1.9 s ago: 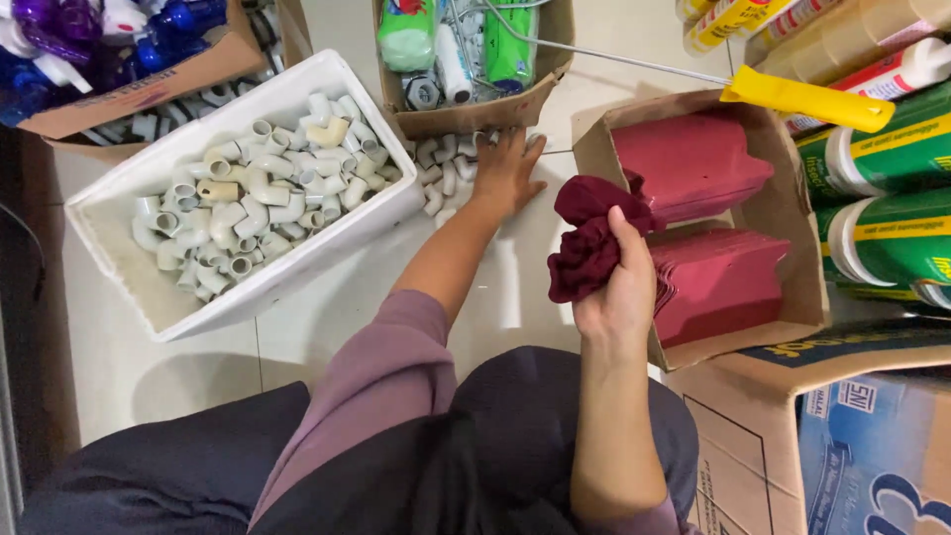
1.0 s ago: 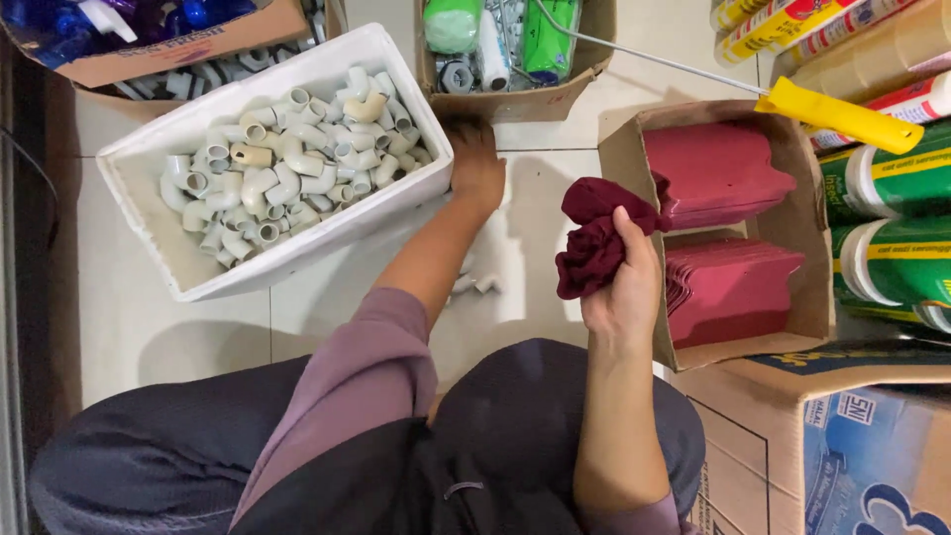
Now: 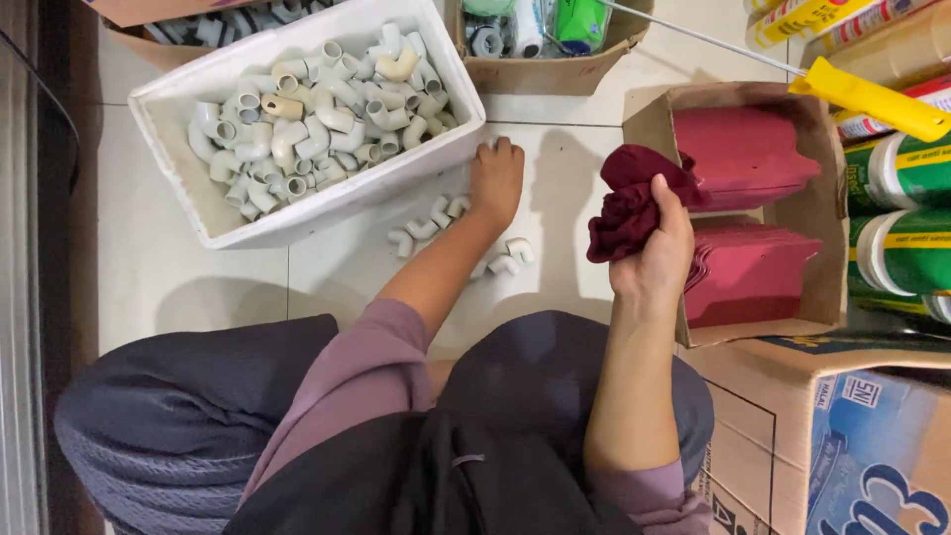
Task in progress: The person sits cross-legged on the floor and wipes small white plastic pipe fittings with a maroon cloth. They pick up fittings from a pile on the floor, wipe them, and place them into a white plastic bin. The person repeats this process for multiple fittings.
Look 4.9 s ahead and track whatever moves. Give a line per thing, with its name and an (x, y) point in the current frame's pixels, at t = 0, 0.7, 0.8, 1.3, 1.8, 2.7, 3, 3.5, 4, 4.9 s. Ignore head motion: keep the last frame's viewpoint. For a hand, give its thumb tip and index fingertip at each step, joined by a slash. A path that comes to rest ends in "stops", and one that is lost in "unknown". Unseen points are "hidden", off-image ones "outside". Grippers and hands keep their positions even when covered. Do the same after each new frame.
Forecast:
maroon cloth: (633, 202) (579, 219) (544, 229) (465, 289) (473, 275) (472, 270) (439, 277) (484, 269) (561, 234) (570, 208)
white plastic elbow fitting: hidden hidden (445, 242) (433, 244) (441, 261) (439, 245) (429, 233) (440, 265) hidden hidden
left hand: (506, 169)/(508, 156) (460, 255)/(467, 236) (446, 248)/(443, 226) (412, 237)/(430, 224) (440, 261)/(436, 248) (433, 255)/(436, 229) (417, 243)/(433, 229) (436, 265)/(443, 264) (322, 114)/(358, 124) (519, 220)/(511, 223)
right hand: (657, 177)/(659, 198) (607, 184)/(601, 208) (597, 186)/(560, 196) (461, 251)/(446, 231) (425, 283)/(451, 242) (477, 251)/(465, 226) (439, 281)/(423, 272) (441, 273)/(461, 238) (584, 199)/(555, 185) (595, 183)/(576, 183)

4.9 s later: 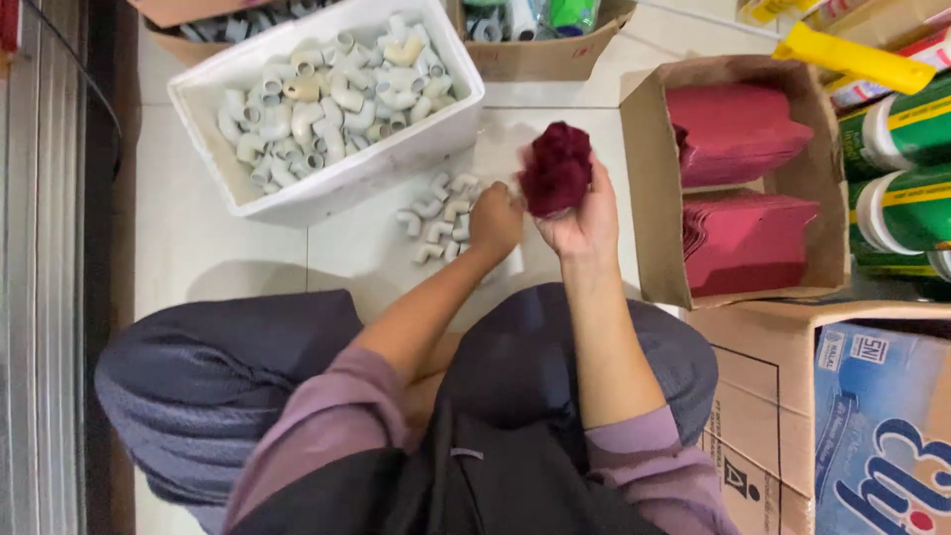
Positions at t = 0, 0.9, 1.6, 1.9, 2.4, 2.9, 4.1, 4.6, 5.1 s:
maroon cloth: (556, 169) (473, 254) (471, 226) (432, 235) (447, 269) (548, 183) (455, 208) (457, 225) (453, 245)
white plastic elbow fitting: hidden (438, 240) (424, 217) (410, 213) (420, 218) hidden hidden hidden hidden
white plastic elbow fitting: hidden hidden hidden hidden hidden hidden (435, 217) (433, 208) (414, 200)
left hand: (515, 199)/(508, 203) (438, 251)/(436, 245) (432, 229)/(429, 212) (418, 221)/(417, 229) (428, 226)/(431, 202) (394, 90)/(361, 59) (442, 238)/(427, 216) (417, 213)/(430, 208) (410, 208)/(416, 195)
right hand: (578, 143)/(560, 145) (459, 215)/(459, 241) (466, 190)/(460, 196) (419, 244)/(423, 230) (440, 222)/(423, 232) (548, 165)/(539, 146) (448, 193)/(442, 187) (426, 228)/(436, 198) (418, 257)/(436, 248)

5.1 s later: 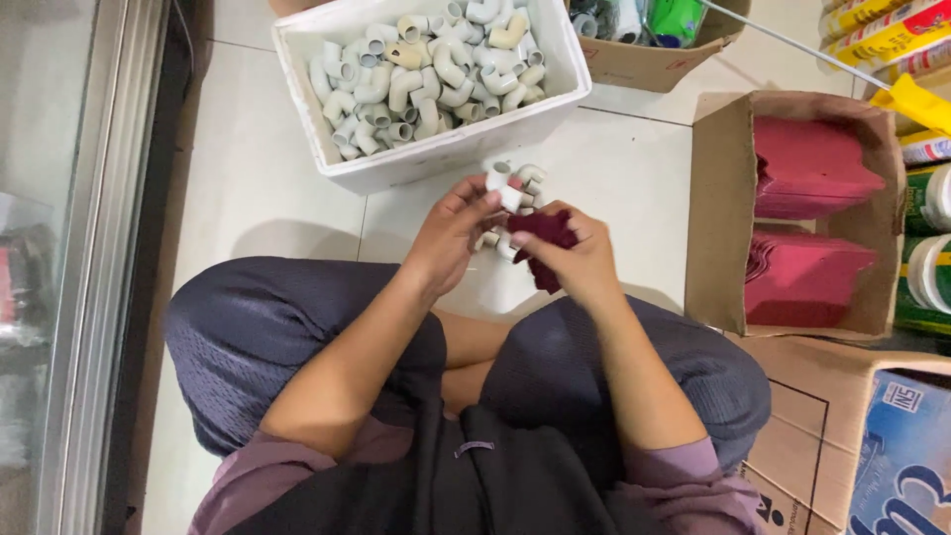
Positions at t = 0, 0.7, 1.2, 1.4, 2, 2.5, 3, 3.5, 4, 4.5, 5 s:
maroon cloth: (542, 241) (598, 221) (636, 203) (631, 204) (519, 212) (545, 228) (531, 225) (536, 219) (624, 189) (609, 188) (511, 199)
white plastic elbow fitting: (504, 189) (523, 149) hidden hidden hidden hidden hidden hidden hidden hidden hidden
white plastic elbow fitting: (547, 265) (547, 265) hidden hidden hidden (516, 209) (508, 208) (510, 222) hidden hidden hidden
left hand: (500, 197)/(505, 184) (516, 173)/(498, 150) (550, 250)/(546, 248) (541, 272)/(539, 260) (501, 210)/(504, 202) (500, 217)/(488, 204) (509, 214)/(514, 202) (513, 230)/(509, 212) (499, 105)/(480, 70) (514, 243)/(519, 241) (457, 194)/(482, 202)
right hand: (505, 247)/(524, 241) (606, 176)/(587, 190) (660, 163)/(637, 164) (651, 164)/(628, 169) (514, 227)/(505, 200) (521, 223)/(533, 214) (504, 228)/(522, 222) (520, 218)/(524, 226) (606, 177)/(629, 166) (623, 165)/(613, 160) (514, 217)/(502, 196)

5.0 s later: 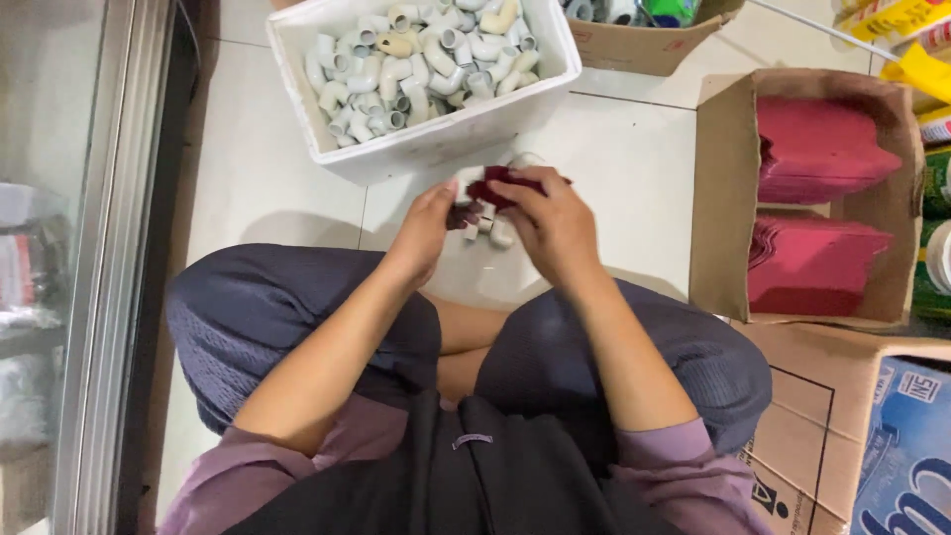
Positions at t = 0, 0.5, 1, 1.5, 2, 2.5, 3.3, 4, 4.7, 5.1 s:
maroon cloth: (502, 187) (516, 218) (532, 207) (579, 175) (595, 181) (497, 190) (509, 207) (577, 194) (613, 178) (603, 181)
white plastic elbow fitting: (467, 181) (494, 210) (493, 187) hidden hidden hidden hidden hidden hidden hidden
white plastic elbow fitting: hidden hidden hidden (501, 235) (479, 201) (457, 165) (483, 183) (416, 102) hidden hidden
bunch of white pipe fittings: (493, 220) (493, 220) (493, 220) (493, 220) (493, 220) (493, 220) (493, 220) (493, 220) (498, 190) (497, 213)
left hand: (452, 184)/(477, 192) (489, 201)/(495, 219) (505, 202)/(491, 184) (373, 94)/(424, 101) (498, 243)/(502, 238) (441, 157)/(454, 171) (486, 190)/(495, 183) (427, 115)/(403, 90) (525, 177)/(532, 158) (518, 219)/(527, 212)
right hand: (506, 205)/(493, 185) (492, 215)/(502, 202) (531, 185)/(532, 179) (580, 168)/(578, 142) (591, 165)/(591, 155) (507, 216)/(496, 193) (492, 208)/(496, 202) (590, 164)/(579, 163) (634, 142)/(614, 147) (620, 144)/(600, 149)

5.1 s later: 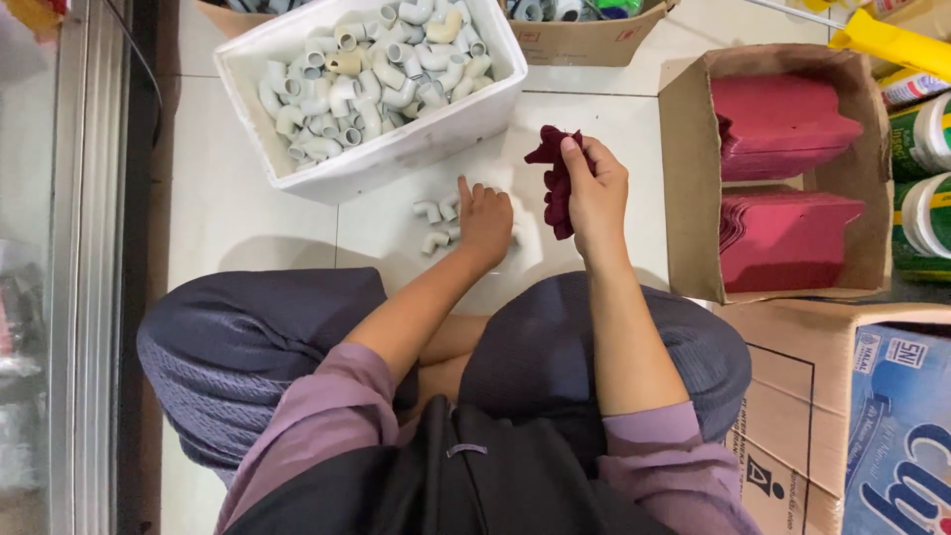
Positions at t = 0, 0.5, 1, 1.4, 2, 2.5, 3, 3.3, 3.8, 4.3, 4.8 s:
maroon cloth: (557, 178) (463, 183) (493, 215) (516, 220) (449, 200) (504, 231) (559, 187) (563, 183) (545, 188) (520, 219) (499, 209)
cream plastic elbow fitting: hidden hidden (466, 210) (479, 206) (440, 175) (423, 150) (289, 137) stops
white plastic elbow fitting: hidden hidden hidden hidden hidden hidden hidden hidden (496, 197) (472, 200) (468, 188)
bunch of white pipe fittings: (461, 220) (466, 247) stops
left hand: (491, 223)/(499, 216) (478, 190)/(468, 188) (467, 223)/(448, 178) (476, 217)/(473, 190) (429, 161)/(440, 174) (417, 155)/(405, 134) (508, 245)/(509, 227) (505, 253)/(512, 244) (505, 212)/(485, 198) (480, 216)/(468, 193) (477, 199)/(474, 184)
right hand: (569, 141)/(551, 148) (473, 200)/(456, 183) (465, 218)/(471, 206) (491, 193)/(507, 192) (466, 227)/(445, 211) (509, 200)/(500, 206) (563, 157)/(567, 169) (570, 154)/(575, 167) (575, 144)/(552, 158) (518, 176)/(502, 179) (462, 213)/(477, 186)

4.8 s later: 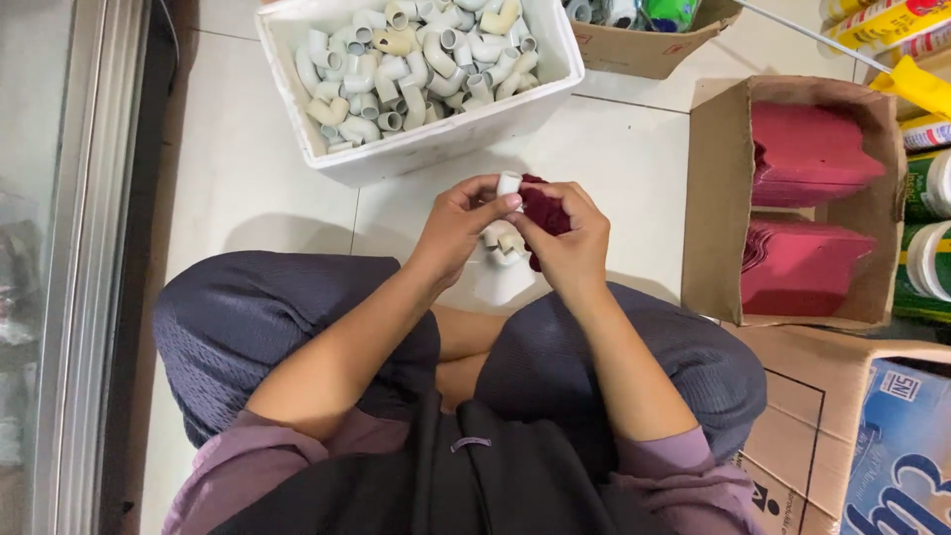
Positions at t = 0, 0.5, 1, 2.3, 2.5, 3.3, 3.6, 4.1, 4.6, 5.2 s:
maroon cloth: (544, 213) (530, 216) (554, 212) (556, 209) (538, 223) (640, 174) (615, 183) (504, 195) (538, 203) (541, 209)
white plastic elbow fitting: hidden hidden hidden hidden hidden hidden (424, 182) (459, 187) (513, 194) (516, 188)
left hand: (519, 199)/(513, 183) (503, 192)/(503, 175) (517, 194)/(523, 195) (530, 227)/(528, 195) (504, 228)/(510, 193) (455, 187)/(450, 183) (435, 209)/(438, 198) (486, 206)/(481, 199) (511, 203)/(506, 182) (521, 198)/(506, 168)
right hand: (505, 213)/(525, 188) (503, 217)/(515, 197) (526, 203)/(543, 209) (612, 181)/(632, 164) (541, 244)/(550, 178) (638, 159)/(640, 156) (597, 178)/(613, 162) (490, 209)/(486, 185) (510, 218)/(527, 177) (511, 217)/(529, 197)

